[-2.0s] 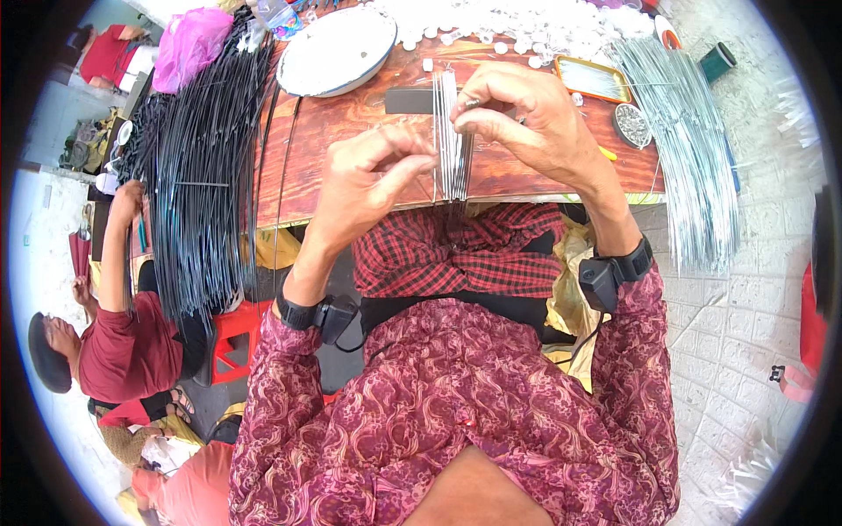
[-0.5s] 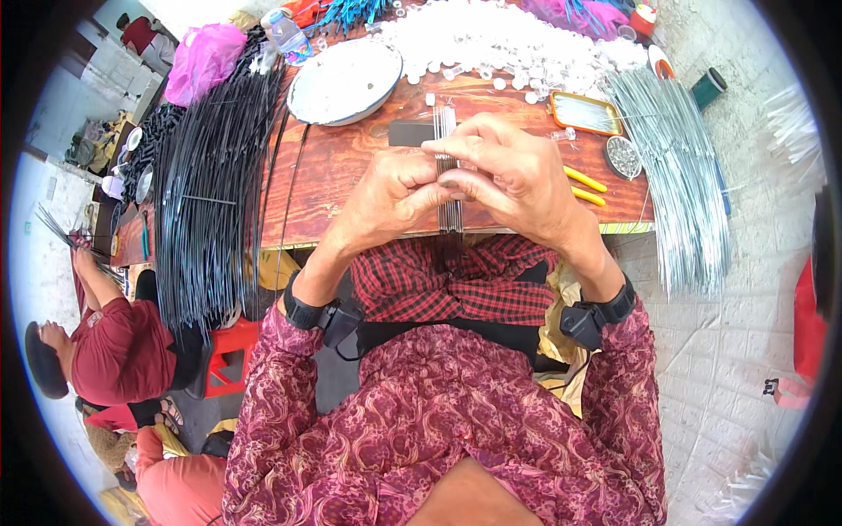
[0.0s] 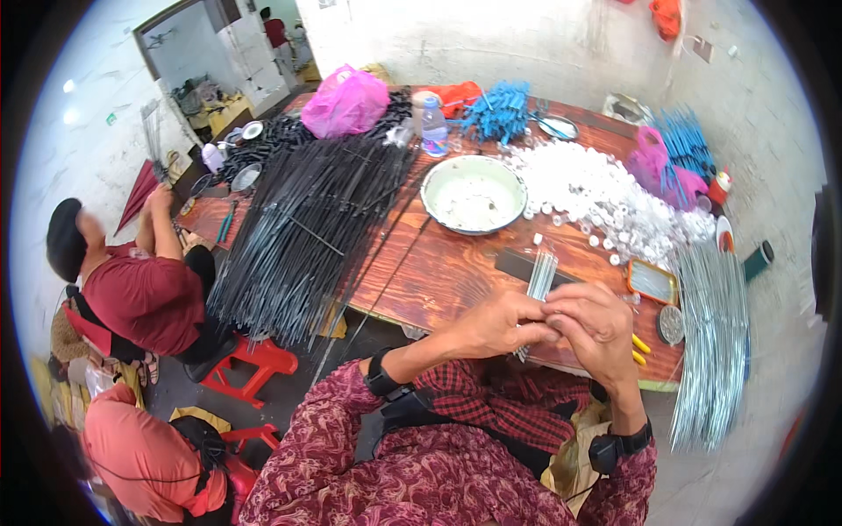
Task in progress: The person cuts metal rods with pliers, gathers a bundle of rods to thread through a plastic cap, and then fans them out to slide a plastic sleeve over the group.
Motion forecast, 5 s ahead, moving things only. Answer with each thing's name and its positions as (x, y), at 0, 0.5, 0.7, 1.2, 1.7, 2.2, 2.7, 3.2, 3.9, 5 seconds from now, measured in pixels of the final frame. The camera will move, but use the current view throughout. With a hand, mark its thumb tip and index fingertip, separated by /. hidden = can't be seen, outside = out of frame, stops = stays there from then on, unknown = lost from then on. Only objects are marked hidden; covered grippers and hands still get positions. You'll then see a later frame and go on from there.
short thin binding wire: hidden hidden hidden (646, 256) (564, 293) (561, 295) (558, 292) hidden hidden hidden
left hand: (548, 338)/(550, 336) (532, 313)/(540, 306) (540, 313)/(551, 302) (547, 312)/(561, 291) (549, 310)/(562, 297) (550, 311)/(558, 303) (549, 313)/(557, 305) (548, 313)/(557, 304) (550, 316)/(548, 313) (547, 314)/(553, 305)
right hand: (552, 317)/(551, 305) (549, 305)/(542, 283) (624, 260)/(624, 252) (653, 258)/(656, 256) (583, 304)/(573, 290) (574, 300)/(571, 288) (570, 298)/(570, 285) (567, 302)/(570, 291) (571, 304)/(571, 292) (578, 304)/(573, 296)

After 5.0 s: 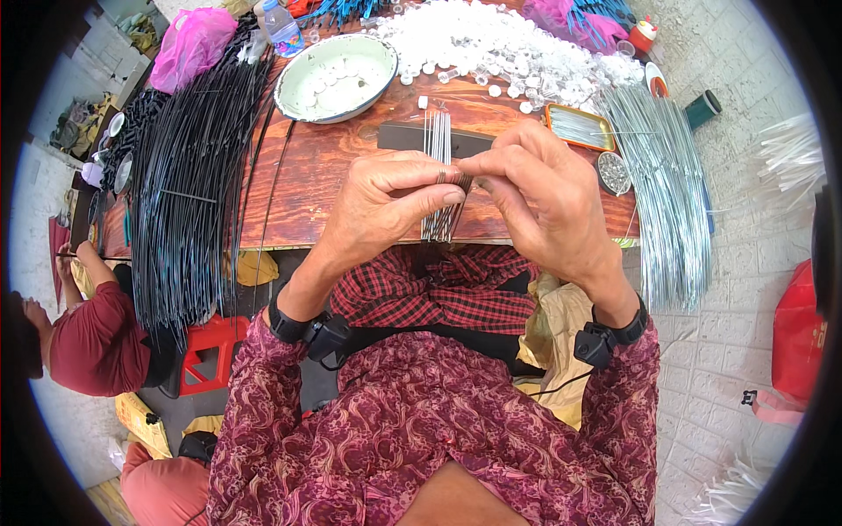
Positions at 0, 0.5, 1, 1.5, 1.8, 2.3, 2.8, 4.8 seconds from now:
bundle of thin metal rods: (442, 178) (442, 176) (441, 177) (439, 190) (442, 187) (435, 198) (433, 186) (430, 212)
short thin binding wire: hidden hidden hidden hidden (460, 165) (455, 267) (459, 244) (423, 306)
left hand: (453, 197)/(459, 183) (453, 196)/(456, 184) (454, 198)/(459, 188) (453, 227)/(463, 227) (455, 229)/(463, 229) (444, 242)/(465, 218) (439, 244)/(457, 199) (442, 255)/(447, 182)
right hand: (489, 176)/(478, 167) (483, 176)/(472, 160) (471, 184)/(470, 164) (453, 193)/(454, 148) (488, 218)/(483, 190) (428, 252)/(420, 243) (425, 247)/(421, 233) (578, 117)/(581, 117)

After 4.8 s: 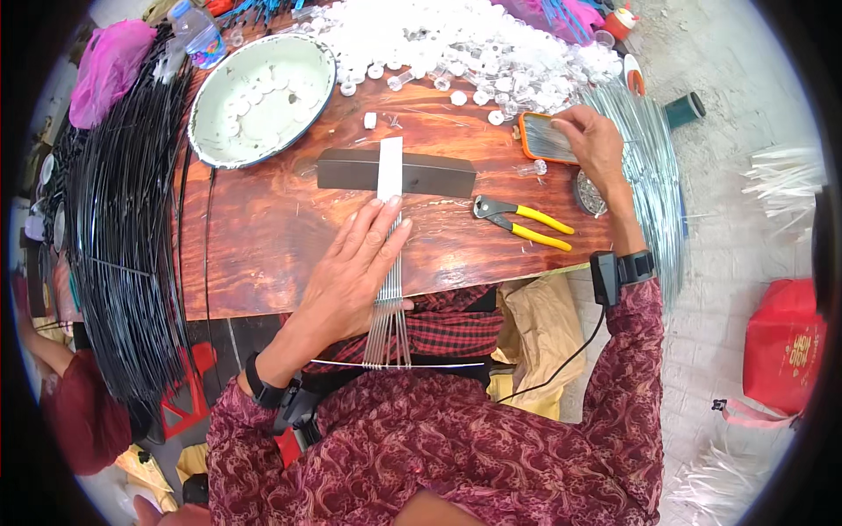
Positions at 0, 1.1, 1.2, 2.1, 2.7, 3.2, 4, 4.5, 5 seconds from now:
bundle of thin metal rods: (389, 256) (397, 264) (397, 264) (398, 267) (405, 248) (490, 234) (469, 243) (462, 236) (451, 262)
short thin binding wire: (395, 366) (435, 375) (435, 375) (438, 372) (436, 243) (458, 182) (504, 44) (475, 84) (453, 105)
short thin binding wire: (545, 118) (402, 137) (402, 137) (394, 138) (405, 139) (422, 239) (448, 398) hidden hidden
left hand: (408, 302)/(407, 222) (410, 303)/(412, 224) (410, 303)/(413, 224) (410, 298)/(412, 224) (398, 293)/(419, 216) (414, 192)/(436, 175) (446, 368)/(467, 340) (461, 340)/(461, 341) (351, 197)/(350, 197)
right hand: (555, 125)/(557, 124) (419, 140)/(411, 141) (419, 140)/(411, 140) (424, 131)/(388, 116) (394, 304)/(385, 290) (474, 248)/(445, 247) (471, 223)/(452, 226) (463, 247)/(433, 268) (459, 258)/(438, 296)

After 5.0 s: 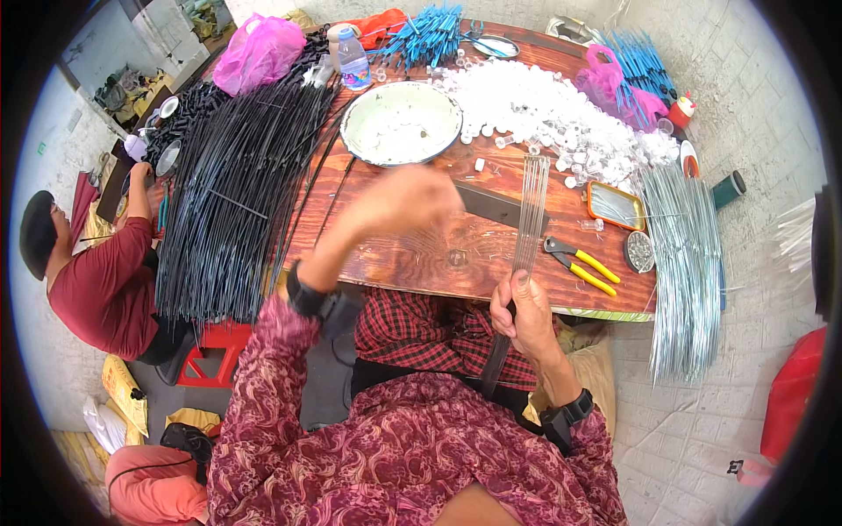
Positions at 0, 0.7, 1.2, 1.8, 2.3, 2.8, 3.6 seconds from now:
bundle of thin metal rods: (518, 274) (495, 273) (494, 273) (488, 272) (485, 273) (481, 272) (475, 270)
short thin binding wire: (537, 158) (497, 163) (493, 162) (486, 165) (481, 167) (478, 168) (473, 165)
left hand: (455, 209)/(452, 213) (429, 164)/(449, 142) (433, 167)/(451, 143) (436, 166)/(453, 135) (429, 160)/(452, 138) (439, 169)/(455, 140) (457, 180)/(463, 145)
right hand: (525, 269)/(502, 302) (499, 283)/(477, 316) (497, 283)/(474, 314) (492, 282)/(470, 313) (488, 283)/(466, 313) (484, 282)/(463, 312) (476, 279)/(454, 306)

